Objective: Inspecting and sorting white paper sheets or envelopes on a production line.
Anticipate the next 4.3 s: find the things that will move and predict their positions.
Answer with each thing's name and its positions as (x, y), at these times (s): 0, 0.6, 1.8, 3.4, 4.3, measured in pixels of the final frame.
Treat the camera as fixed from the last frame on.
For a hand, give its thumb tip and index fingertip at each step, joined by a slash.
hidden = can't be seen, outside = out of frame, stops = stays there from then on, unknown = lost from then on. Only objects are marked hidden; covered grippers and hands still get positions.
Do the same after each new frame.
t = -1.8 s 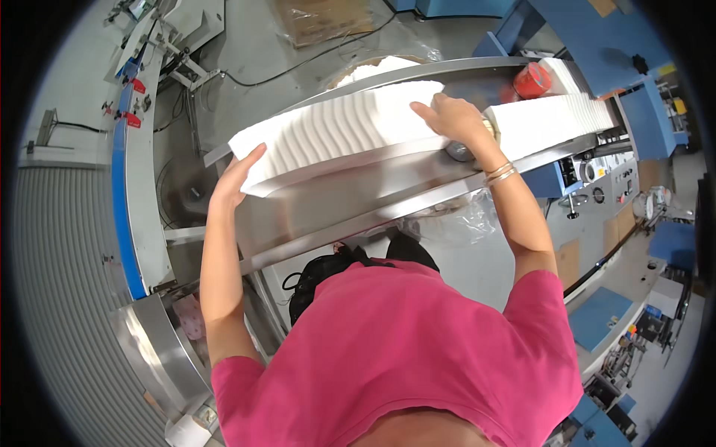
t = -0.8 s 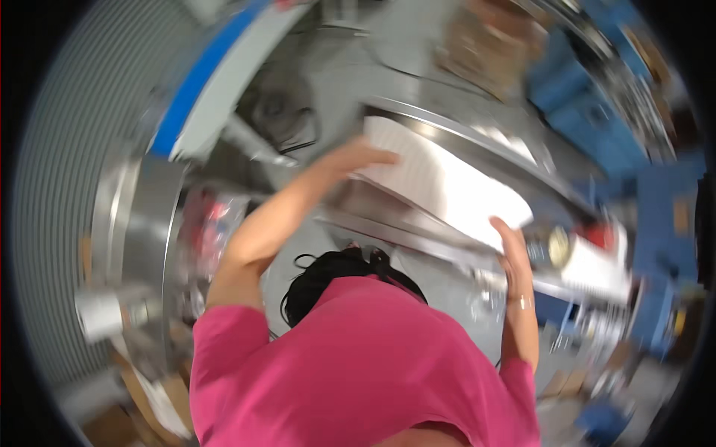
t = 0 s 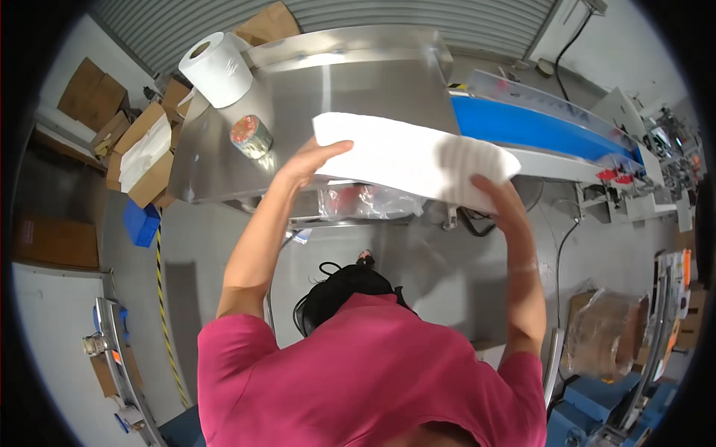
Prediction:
long stack of white folded paper: (414, 159) (355, 125) (368, 116) (354, 116) (343, 116)
small white paper bundle: hidden hidden (475, 120) (595, 118) hidden
small white paper bundle: hidden hidden hidden (498, 108) (567, 102)
left hand: (353, 144)/(350, 133) (323, 118)/(296, 100) (423, 139)/(417, 118) (406, 137)/(405, 122) (400, 139)/(401, 127)
right hand: (476, 178)/(472, 164) (430, 126)/(433, 129) (477, 111)/(479, 116) (495, 114)/(507, 109) (441, 126)/(434, 101)

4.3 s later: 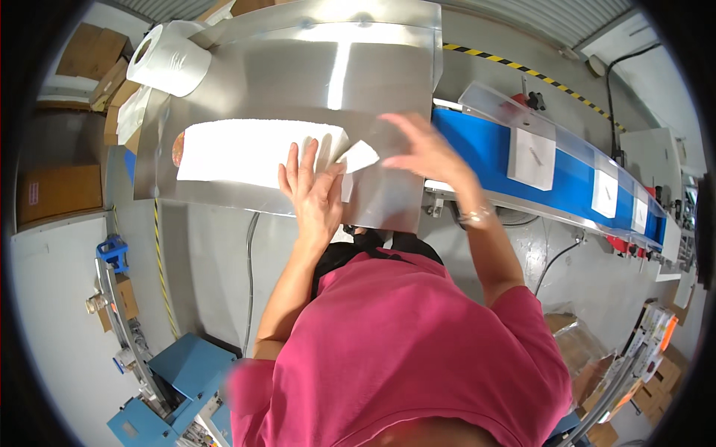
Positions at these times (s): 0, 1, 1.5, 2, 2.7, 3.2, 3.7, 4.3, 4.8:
long stack of white folded paper: (263, 152) (260, 150) (261, 152) (253, 151) (245, 151) (242, 149) (241, 148) (236, 149) (231, 148)
small white paper bundle: (358, 159) (638, 210) (638, 210) (638, 210) hidden hidden hidden hidden hidden
small white paper bundle: hidden (366, 159) (514, 152) (567, 167) (567, 167) hidden hidden hidden hidden
small white paper bundle: hidden hidden hidden (415, 147) (615, 194) (615, 194) hidden hidden hidden
small white paper bundle: hidden hidden hidden hidden (347, 166) (588, 194) (588, 194) (588, 194) hidden
small white paper bundle: hidden hidden hidden hidden hidden (297, 160) (464, 138) (595, 182) (595, 182)
small white paper bundle: hidden hidden hidden hidden hidden hidden hidden (322, 152) (559, 167)
left hand: (337, 177)/(339, 163) (321, 173)/(311, 149) (311, 173)/(314, 156) (300, 170)/(294, 151) (300, 168)/(287, 145) (300, 171)/(300, 158) (282, 163)/(279, 147) (278, 165)/(265, 144) (278, 167)/(279, 154)
right hand: (407, 156)/(406, 118) (371, 146)/(374, 135) (484, 129)/(508, 118) (431, 133)/(440, 137) (380, 142)/(384, 132) (374, 152)/(376, 114) (478, 127)/(495, 131) (379, 134)/(385, 126) (368, 150)/(371, 114)

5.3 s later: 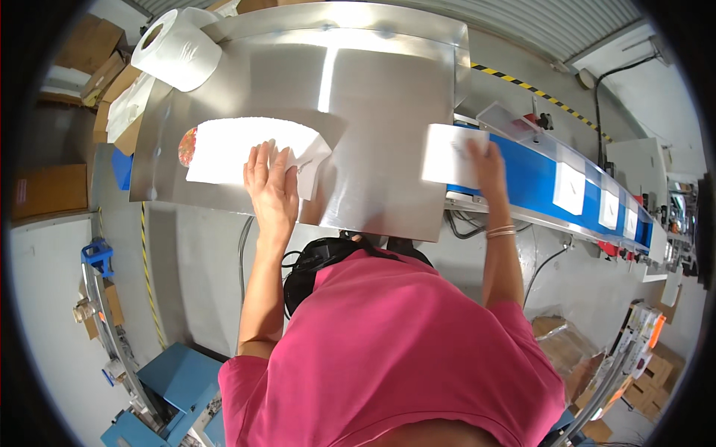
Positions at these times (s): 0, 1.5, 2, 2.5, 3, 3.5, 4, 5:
long stack of white folded paper: (255, 152) (245, 151) (247, 152) (236, 152) (238, 154) (236, 154) (230, 150) (225, 151)
small white paper bundle: (453, 154) (639, 237) hidden hidden hidden hidden hidden hidden
small white paper bundle: hidden (315, 179) (589, 222) (589, 222) (589, 222) (589, 222) (589, 222) hidden
small white paper bundle: hidden hidden (487, 165) (597, 217) (597, 217) (597, 217) (597, 217) hidden
small white paper bundle: hidden hidden hidden (325, 158) (509, 166) (509, 166) (509, 166) hidden
small white paper bundle: hidden hidden hidden hidden (273, 153) (361, 153) (515, 166) (515, 166)
small white paper bundle: hidden hidden hidden hidden hidden hidden (267, 151) (614, 227)
left hand: (292, 170)/(286, 151) (287, 170)/(274, 145) (276, 169)/(278, 153) (275, 167)/(264, 146) (266, 168)/(268, 154) (255, 165)/(249, 144) (257, 168)/(261, 156) (251, 167)/(256, 155)
right hand: (468, 145)/(474, 146) (333, 152)/(334, 131) (467, 140)/(487, 128) (344, 147)/(346, 130) (438, 140)/(458, 117) (385, 134)/(388, 134) (369, 153)/(373, 120) (332, 160)/(330, 120)

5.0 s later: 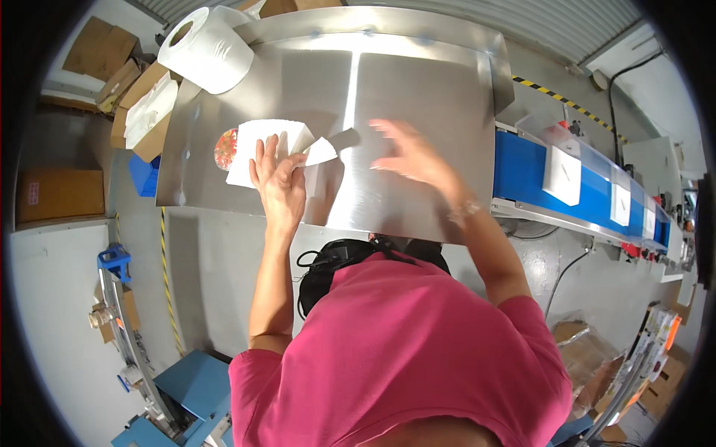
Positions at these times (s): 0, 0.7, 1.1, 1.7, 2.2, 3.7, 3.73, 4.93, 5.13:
long stack of white folded paper: (268, 152) (273, 152) (266, 150) (266, 153) (257, 145) (461, 165) (461, 164) (445, 152) (447, 151)
small white paper bundle: (319, 153) (525, 160) (577, 181) (577, 181) (577, 181) hidden hidden hidden hidden
small white paper bundle: hidden hidden (311, 149) (517, 157) (577, 179) hidden hidden hidden hidden
small white paper bundle: hidden hidden hidden hidden (278, 151) (664, 227) (664, 227) hidden hidden
small white paper bundle: hidden hidden hidden hidden hidden (438, 173) (440, 173) (620, 201) (620, 201)
left hand: (297, 170)/(303, 158) (283, 164)/(282, 146) (291, 166)/(293, 150) (269, 164)/(268, 144) (285, 168)/(282, 150) (427, 193)/(436, 174) (427, 193)/(436, 174) (408, 185)/(417, 167) (409, 185)/(418, 168)
right hand: (380, 164)/(377, 123) (529, 150)/(547, 147) (328, 156)/(319, 125) (531, 148)/(546, 151) (317, 159)/(307, 132) (461, 185)/(463, 153) (458, 184)/(459, 153) (450, 180)/(442, 147) (447, 186)/(439, 151)

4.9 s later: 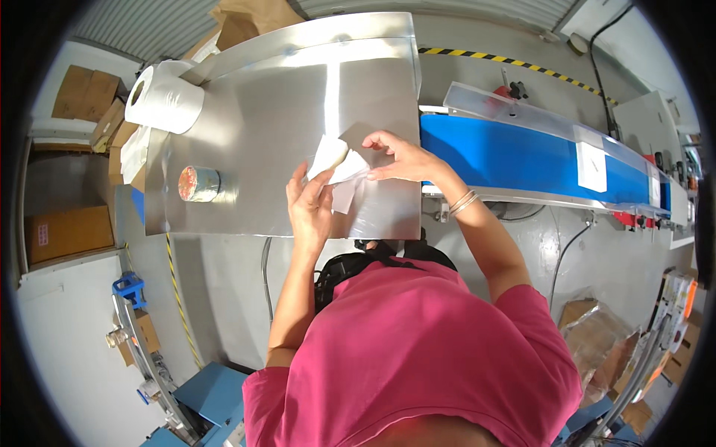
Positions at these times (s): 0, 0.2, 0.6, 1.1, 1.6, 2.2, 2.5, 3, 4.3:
long stack of white folded paper: (329, 155) (332, 154) (337, 162) (473, 172) (529, 151) (613, 200) (613, 200) hidden hidden
small white paper bundle: (351, 169) (355, 170) (447, 150) (580, 162) (623, 177) (623, 177) hidden hidden hidden
left hand: (328, 190)/(331, 172) (328, 190)/(331, 172) (320, 183)/(323, 171) (420, 170)/(432, 166) (475, 137)/(477, 124) (384, 248)/(398, 237) (370, 261)/(385, 242) (395, 408)/(405, 405) outside
right hand: (371, 177)/(362, 146) (365, 184)/(356, 150) (462, 138)/(466, 135) (551, 145)/(568, 133) (533, 147)/(528, 148) (504, 244)/(509, 250) (392, 271)/(414, 267) outside outside

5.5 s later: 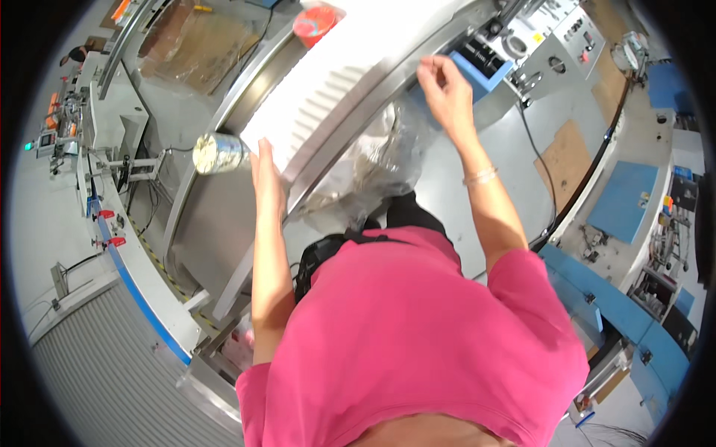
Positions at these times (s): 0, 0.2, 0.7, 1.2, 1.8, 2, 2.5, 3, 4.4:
long stack of white folded paper: (324, 89) (335, 87) (332, 83) (331, 78) (330, 78) (331, 79) (335, 84) (334, 69) (248, 157)
left hand: (261, 145)/(260, 142) (259, 154)/(258, 144) (256, 174)/(257, 158) (263, 173)/(263, 153) (282, 160)/(262, 154) (279, 162)/(260, 156) unknown
right hand: (415, 69)/(420, 59) (432, 60)/(444, 46) (325, 197)/(319, 196) (319, 191)/(319, 192) (430, 68)/(433, 58) (439, 40)/(449, 17) (443, 36)/(442, 11) (434, 28)/(438, 18) (303, 100)/(326, 68)

